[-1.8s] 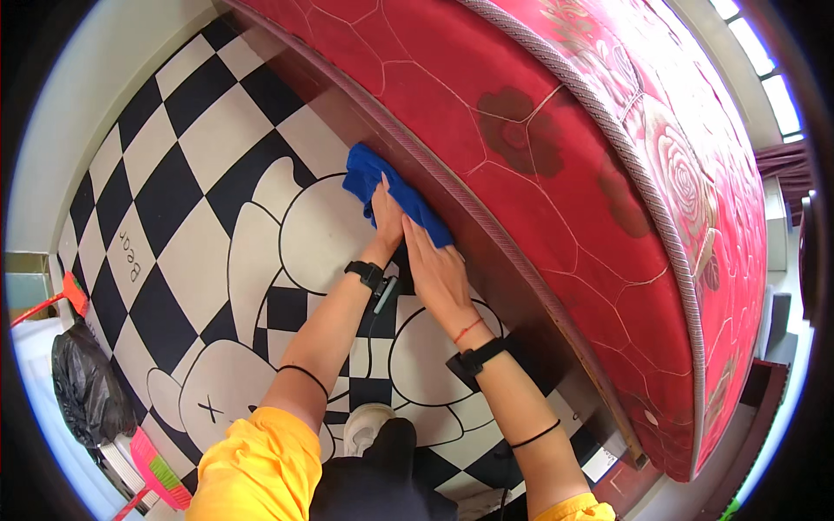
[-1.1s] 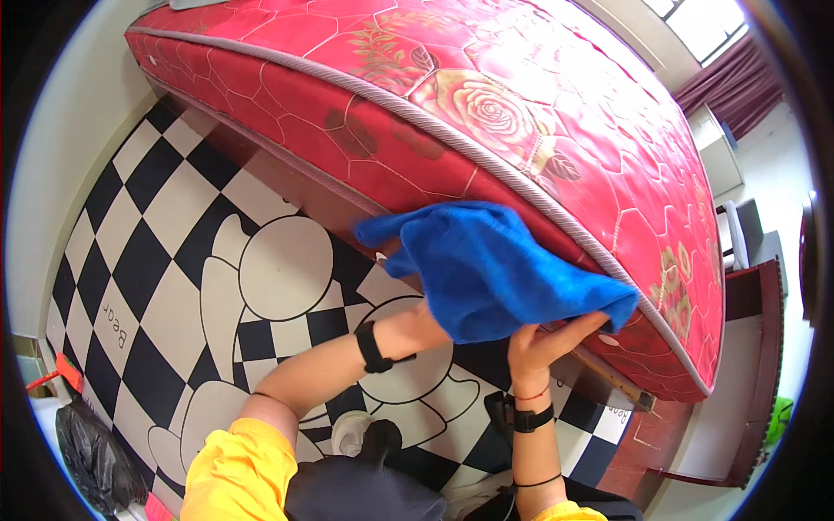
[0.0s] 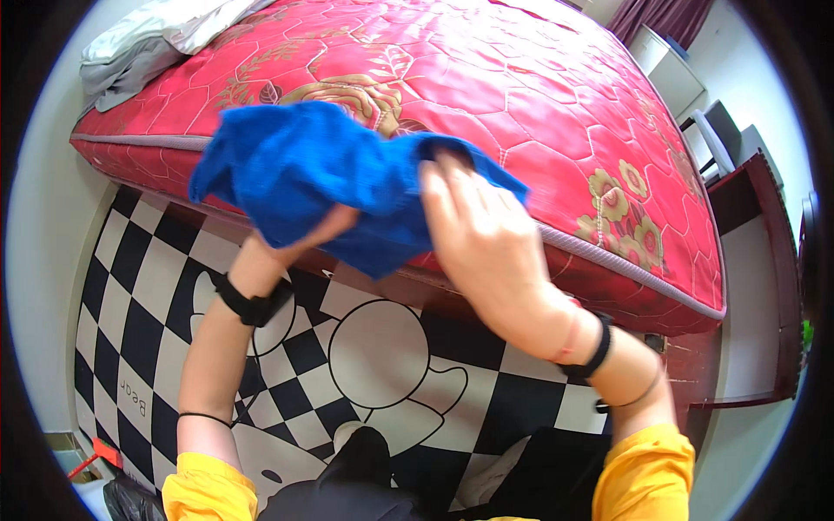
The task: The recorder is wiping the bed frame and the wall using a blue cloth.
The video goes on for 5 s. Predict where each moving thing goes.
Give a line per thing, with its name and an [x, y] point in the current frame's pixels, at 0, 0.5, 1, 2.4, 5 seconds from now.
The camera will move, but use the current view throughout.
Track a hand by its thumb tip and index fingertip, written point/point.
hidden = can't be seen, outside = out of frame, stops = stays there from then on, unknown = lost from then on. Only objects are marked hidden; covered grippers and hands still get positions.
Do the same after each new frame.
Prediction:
blue cloth: [352, 180] [557, 207] [512, 191] [509, 198] [510, 198]
left hand: [346, 198]/[340, 164] [570, 302]/[617, 244] [508, 264]/[538, 188] [501, 251]/[527, 178] [497, 255]/[526, 177]
right hand: [444, 216]/[440, 172] [611, 323]/[642, 238] [520, 243]/[571, 167] unknown

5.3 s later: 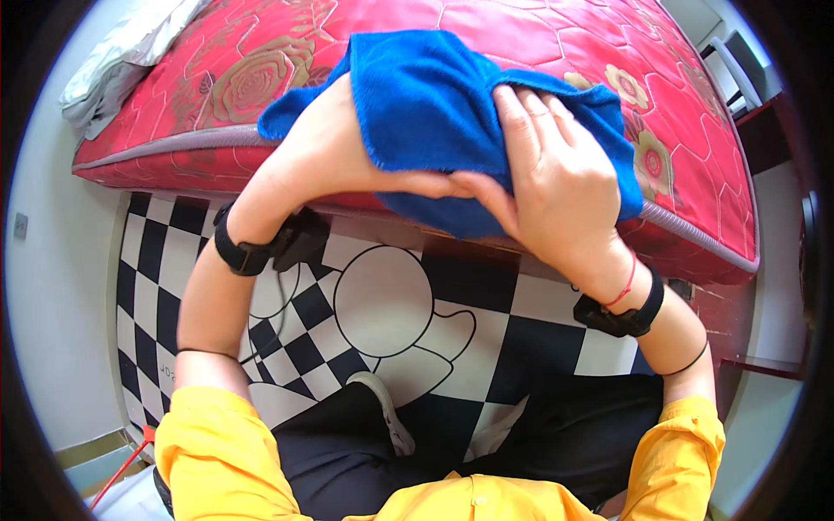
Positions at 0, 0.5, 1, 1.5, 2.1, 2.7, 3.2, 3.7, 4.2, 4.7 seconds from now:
blue cloth: [443, 120] [415, 110] [435, 120] [464, 113] [480, 89] [132, 165] [134, 175] [197, 190] [190, 189] [226, 208]
left hand: [452, 186]/[451, 99] [396, 219]/[423, 124] [423, 216]/[454, 128] [489, 207]/[522, 132] [437, 183]/[485, 102] [117, 142]/[120, 149] [127, 163]/[126, 164] [201, 193]/[200, 184] [199, 188]/[188, 182] [222, 200]/[224, 197]
right hand: [461, 173]/[505, 90] [428, 186]/[474, 102] [447, 187]/[489, 99] [492, 184]/[533, 100] [525, 141]/[558, 88] [136, 166]/[128, 131] [144, 179]/[136, 174] [221, 213]/[213, 199] [210, 215]/[209, 211] [234, 227]/[235, 225]

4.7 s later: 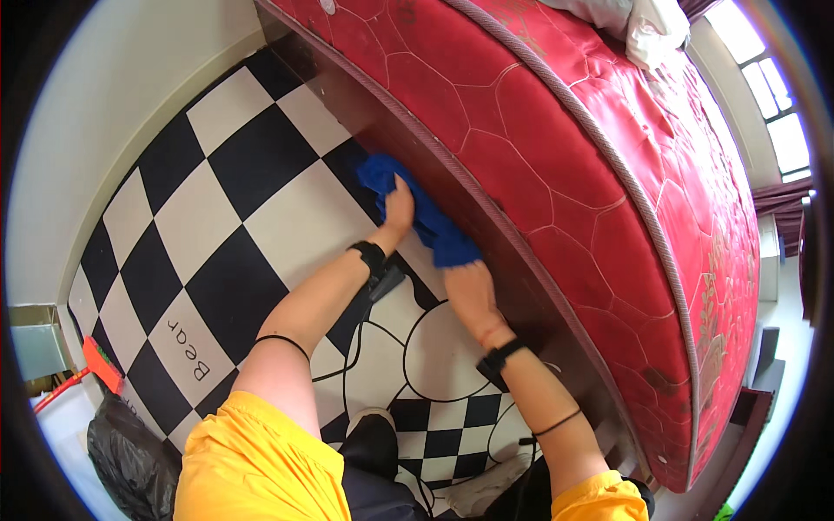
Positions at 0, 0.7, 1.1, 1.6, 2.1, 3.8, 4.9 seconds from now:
blue cloth: [422, 214] [527, 290] [457, 186] [612, 352] [607, 218] [540, 318] [537, 376]
left hand: [402, 183]/[402, 177] [525, 293]/[522, 256] [421, 116]/[411, 119] [608, 373]/[616, 338] [591, 180]/[596, 114] [491, 305]/[505, 293] [513, 334]/[531, 342]
right hand: [449, 272]/[447, 266] [540, 334]/[561, 311] [494, 259]/[497, 221] [626, 380]/[664, 394] [607, 255]/[676, 232] [565, 369]/[565, 344] [549, 423]/[551, 403]

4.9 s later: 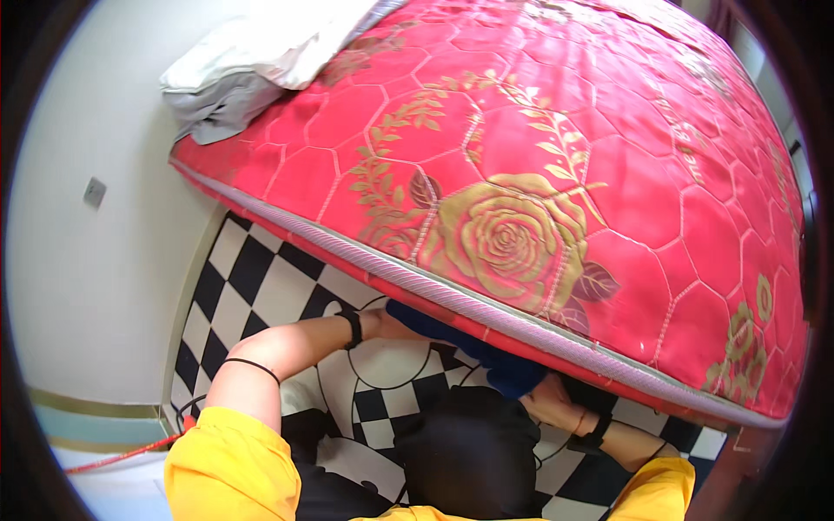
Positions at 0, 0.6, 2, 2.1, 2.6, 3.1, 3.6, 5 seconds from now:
blue cloth: [472, 346] [377, 299] [259, 228] [262, 231] [247, 244] [221, 232] [242, 192] [202, 180]
left hand: [421, 315]/[449, 317] [342, 284]/[364, 262] [257, 218]/[247, 213] [261, 224]/[256, 219] [262, 268]/[252, 243] [205, 242]/[205, 220] [247, 201]/[226, 177] [192, 173]/[187, 173]
right hand: [517, 394]/[516, 371] [417, 342]/[408, 320] [259, 234]/[265, 229] [259, 235]/[267, 231] [234, 232]/[245, 233] [233, 241]/[237, 228] [258, 221]/[247, 182] [203, 196]/[194, 190]

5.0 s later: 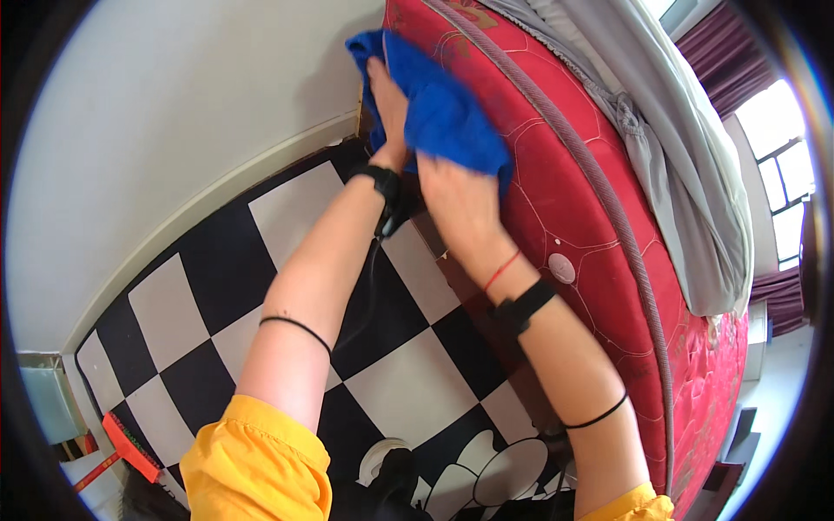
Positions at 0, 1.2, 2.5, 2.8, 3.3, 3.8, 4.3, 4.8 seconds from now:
blue cloth: [433, 111] [491, 346] [523, 398] [513, 389] [602, 408] [649, 406] [636, 292] [648, 431]
left hand: [403, 62]/[378, 44] [499, 352]/[498, 304] [518, 401]/[522, 359] [496, 380]/[493, 342] [585, 359]/[593, 312] [645, 408]/[666, 347] [604, 251]/[616, 183] [619, 429]/[677, 414]
right hand: [433, 158]/[421, 123] [458, 401]/[460, 392] [540, 421]/[534, 426] [534, 420]/[525, 427] [608, 465]/[615, 452] [630, 419]/[668, 402] [619, 329]/[646, 300] [654, 462]/[670, 442]

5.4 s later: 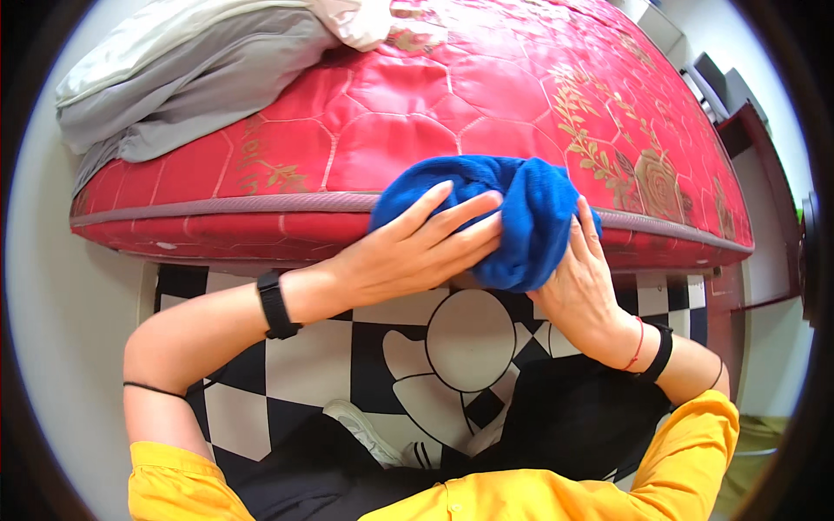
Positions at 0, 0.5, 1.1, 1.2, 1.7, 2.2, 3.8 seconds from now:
blue cloth: [508, 208] [451, 265] [431, 266] [434, 262] [411, 277] stops
left hand: [456, 255]/[485, 233] [389, 283]/[413, 258] [416, 267]/[432, 241] [409, 269]/[426, 238] [379, 290]/[398, 275] [387, 294]/[401, 280] [387, 294]/[403, 282]
right hand: [528, 268]/[529, 218] [508, 287]/[502, 280] [489, 275]/[479, 267] [488, 276]/[478, 268] [456, 303]/[448, 285] [462, 299]/[451, 287] [463, 299]/[452, 288]

